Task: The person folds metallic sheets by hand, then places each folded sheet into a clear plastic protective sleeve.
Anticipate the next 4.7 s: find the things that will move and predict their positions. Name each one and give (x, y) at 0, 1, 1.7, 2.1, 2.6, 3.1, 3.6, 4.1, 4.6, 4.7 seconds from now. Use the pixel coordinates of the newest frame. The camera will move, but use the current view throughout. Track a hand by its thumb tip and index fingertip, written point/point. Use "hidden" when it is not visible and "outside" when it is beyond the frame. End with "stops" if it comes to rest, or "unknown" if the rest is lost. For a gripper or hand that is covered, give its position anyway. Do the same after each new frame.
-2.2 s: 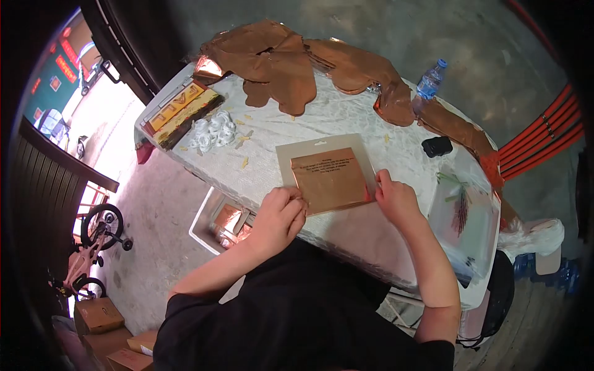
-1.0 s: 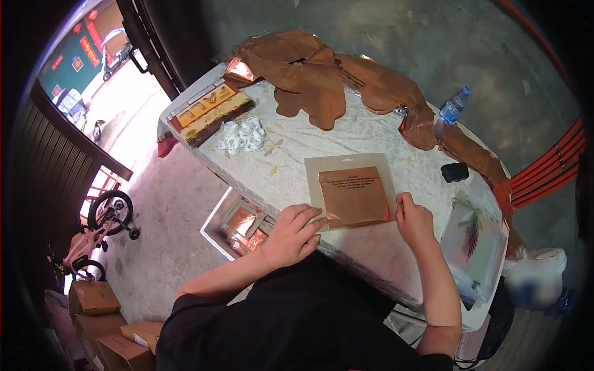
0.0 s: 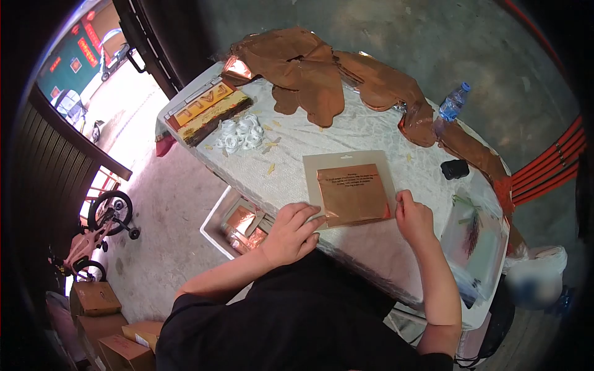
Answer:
folded copper sheet in clear sleeve with card: (350, 189) (351, 190) (347, 189) (370, 159) (359, 158) (354, 159) (227, 187) (241, 236) (239, 216) (239, 216)
left hand: (314, 235)/(324, 218) (314, 235)/(323, 218) (314, 236)/(323, 218) (314, 231)/(313, 226) (327, 202)/(338, 195) (317, 200)/(325, 196) (191, 188)/(206, 182) (221, 238)/(228, 235) (257, 233)/(258, 237) (266, 233)/(267, 240)
right hand: (398, 205)/(401, 199) (400, 203)/(403, 197) (400, 201)/(401, 206) (412, 195)/(412, 194) (411, 205)/(408, 201) (390, 221)/(390, 211) (384, 222)/(380, 212) (387, 211)/(383, 207) stops

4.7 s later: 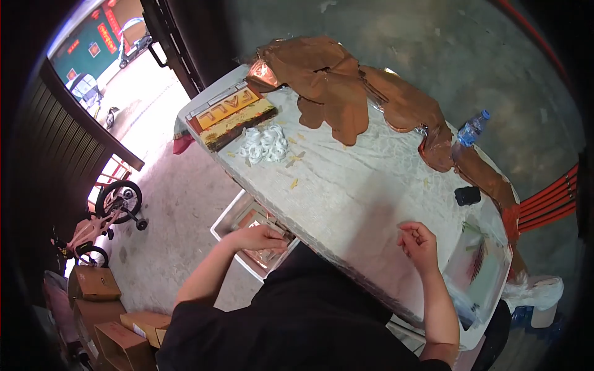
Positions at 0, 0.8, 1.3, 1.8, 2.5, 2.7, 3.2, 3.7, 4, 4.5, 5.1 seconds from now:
copper foil letter A balloon: (329, 84) (329, 84) (329, 84) (329, 84) (328, 78) (329, 78) (328, 78) (327, 77) (329, 77) (336, 86) (364, 150)
left hand: (282, 245)/(282, 250) (345, 137)/(344, 129) (343, 134)/(342, 124) (344, 134)/(343, 123) (345, 133)/(336, 130) (348, 132)/(338, 130) (342, 126)/(338, 125) (345, 129)/(340, 126) (345, 128)/(337, 107) (347, 133)/(327, 104) (321, 135)/(315, 118)

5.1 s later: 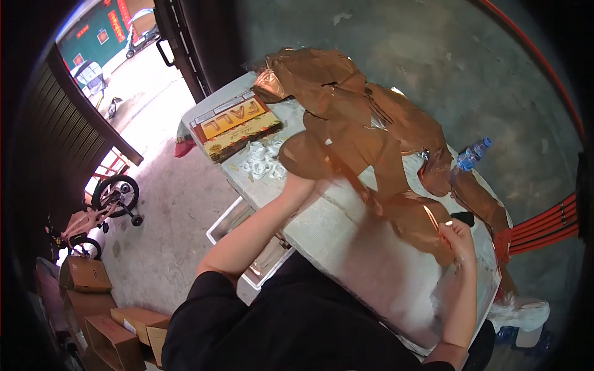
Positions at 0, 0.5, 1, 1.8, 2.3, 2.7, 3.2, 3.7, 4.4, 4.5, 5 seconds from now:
copper foil letter A balloon: (367, 176) (365, 209) (371, 213) stops
narrow copper foil letter balloon: (412, 123) (412, 123) (412, 123) (412, 123) (415, 121) (414, 121) (414, 119) (413, 121) (409, 113) (418, 112) (473, 115)
left hand: (326, 159)/(321, 140) (262, 187)/(271, 174) (349, 241)/(359, 219) (335, 219)/(340, 201) stops
right hand: (439, 225)/(441, 234) (433, 283)/(439, 283) (409, 185)/(413, 182) (386, 144)/(395, 141) (387, 137)/(393, 135) (392, 135)/(394, 136) (389, 121)/(393, 123) (392, 122)/(392, 124) (411, 109)/(411, 112) (423, 103)/(424, 106) (492, 93)/(486, 94)

